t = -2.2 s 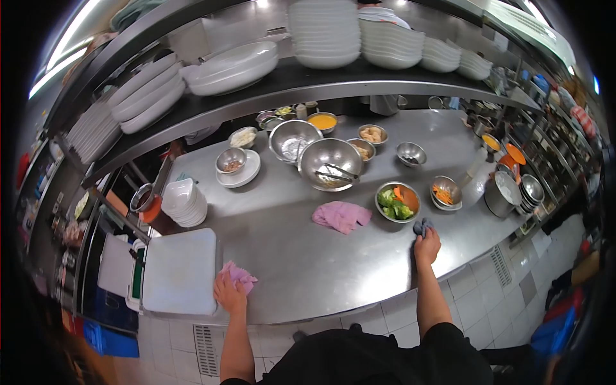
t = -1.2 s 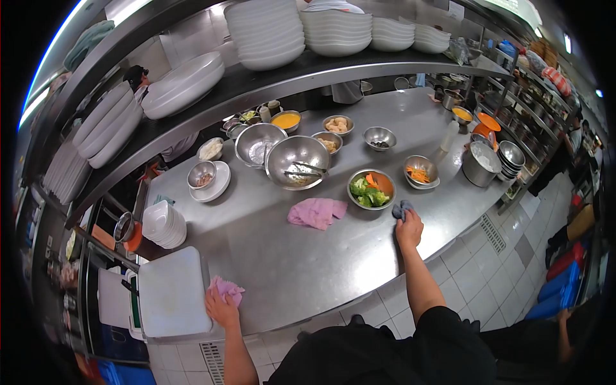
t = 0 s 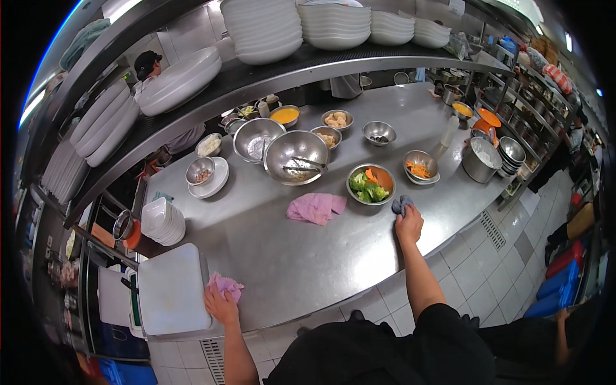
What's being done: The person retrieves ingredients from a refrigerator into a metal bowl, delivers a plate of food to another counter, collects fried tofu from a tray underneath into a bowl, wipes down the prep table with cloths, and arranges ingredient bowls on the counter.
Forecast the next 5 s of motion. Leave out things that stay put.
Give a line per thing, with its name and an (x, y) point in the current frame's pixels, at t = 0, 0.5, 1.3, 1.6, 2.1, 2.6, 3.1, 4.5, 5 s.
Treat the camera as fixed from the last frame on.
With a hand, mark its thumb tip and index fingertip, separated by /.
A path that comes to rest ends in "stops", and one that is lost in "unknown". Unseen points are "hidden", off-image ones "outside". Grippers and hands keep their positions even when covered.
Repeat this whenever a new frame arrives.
grey-blue cloth: hidden hidden (401, 207) (401, 206) (393, 212) (394, 211) (393, 211) (406, 218) (406, 218)
left hand: (226, 290)/(214, 282) (226, 290)/(214, 281) (223, 291)/(211, 283) (222, 291)/(210, 283) (225, 290)/(213, 281) (227, 289)/(215, 279) (226, 288)/(214, 279) (276, 245)/(261, 244) (277, 242)/(264, 240)

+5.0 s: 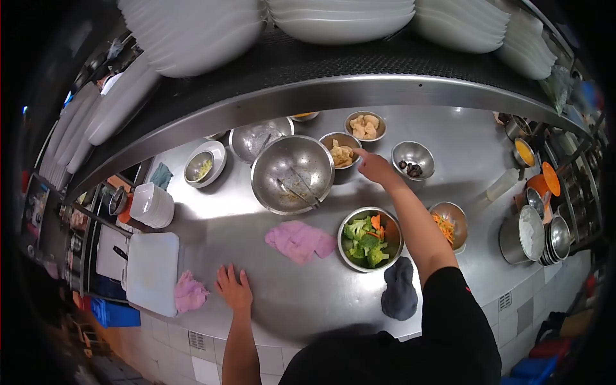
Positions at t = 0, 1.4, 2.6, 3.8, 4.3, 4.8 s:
small steel bowl for fried tofu: (366, 127) (366, 127) (366, 126) (378, 140) stops
right hand: (360, 164)/(357, 149) (369, 144)/(376, 133) (371, 145)/(371, 134) (389, 131)/(389, 128) (366, 140)/(378, 132) (393, 120)/(396, 118)

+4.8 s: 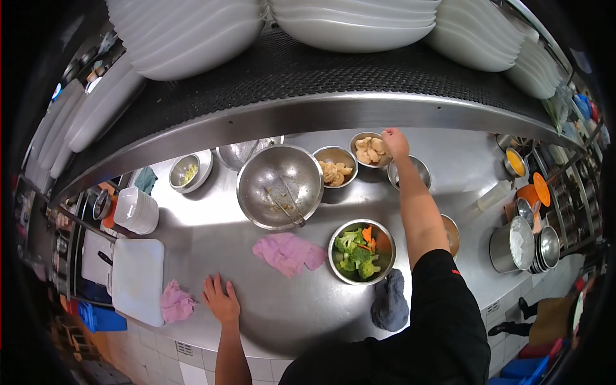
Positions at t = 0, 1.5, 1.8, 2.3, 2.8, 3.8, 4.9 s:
piece of fried tofu: hidden (362, 136) (370, 147) (379, 134) (369, 242) (348, 376) hidden
right hand: (387, 129)/(389, 127) (365, 130)/(369, 128) (370, 141)/(374, 144) (382, 130)/(385, 132) (372, 233)/(373, 233) (350, 375)/(352, 370) (336, 363)/(339, 363)

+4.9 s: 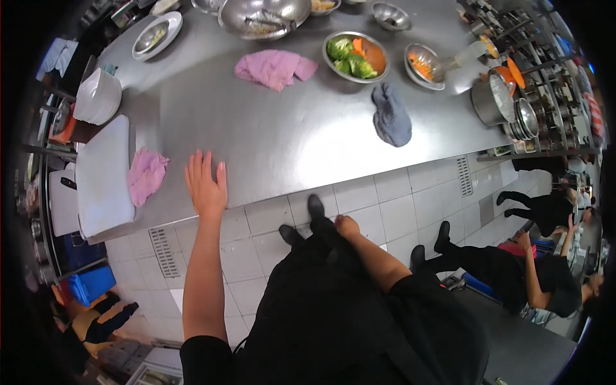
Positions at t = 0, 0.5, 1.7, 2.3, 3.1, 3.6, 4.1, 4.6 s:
left hand: (221, 163)/(208, 150) (218, 171)/(209, 160) (225, 190)/(216, 176) (226, 184)/(217, 171) (227, 185)/(210, 177) (285, 196)/(278, 192) (346, 261)/(341, 260) (371, 226)/(368, 230)
right hand: (335, 218)/(337, 220) (338, 208)/(341, 215) (347, 269)/(346, 268) (401, 269)/(397, 270) (429, 223)/(425, 225) (423, 200)/(421, 204) (439, 197)/(438, 197) (444, 191)/(443, 193)

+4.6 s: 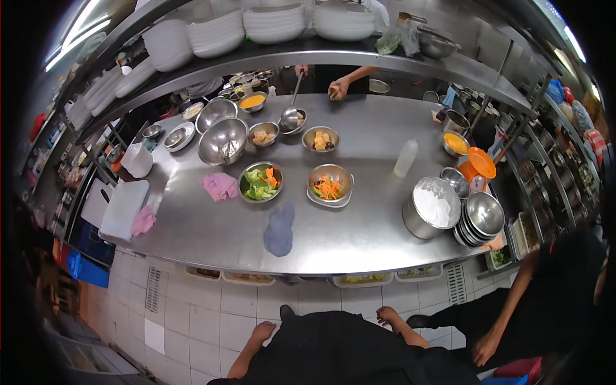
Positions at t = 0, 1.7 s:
left hand: (274, 321)/(273, 325) (271, 140)/(277, 142)
right hand: (377, 312)/(375, 313) (353, 340)/(352, 341)

